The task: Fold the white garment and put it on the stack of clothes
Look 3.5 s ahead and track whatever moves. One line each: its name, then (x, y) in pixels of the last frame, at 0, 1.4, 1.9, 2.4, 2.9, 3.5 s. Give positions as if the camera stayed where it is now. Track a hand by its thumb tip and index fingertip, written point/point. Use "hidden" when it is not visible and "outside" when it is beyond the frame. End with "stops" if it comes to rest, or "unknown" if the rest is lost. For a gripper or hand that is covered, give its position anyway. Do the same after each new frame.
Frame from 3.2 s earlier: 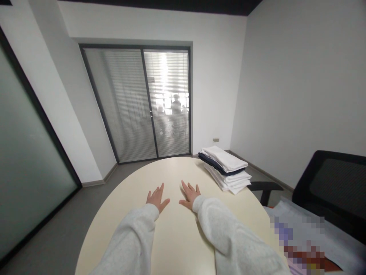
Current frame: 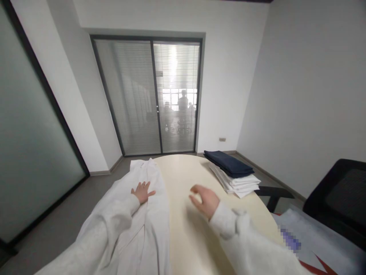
navy blue garment: (229, 163) (127, 199) (155, 189) (156, 222) (154, 217) (154, 199)
left hand: (154, 189)/(149, 182) (101, 158)/(119, 157) (115, 149)/(114, 162) (106, 153)/(108, 161) (149, 185)/(151, 177) (151, 191)/(153, 176)
right hand: (192, 198)/(193, 195) (187, 175)/(185, 171) (165, 207)/(161, 198) (176, 197)/(172, 195) (165, 195)/(164, 187) (162, 176)/(165, 171)

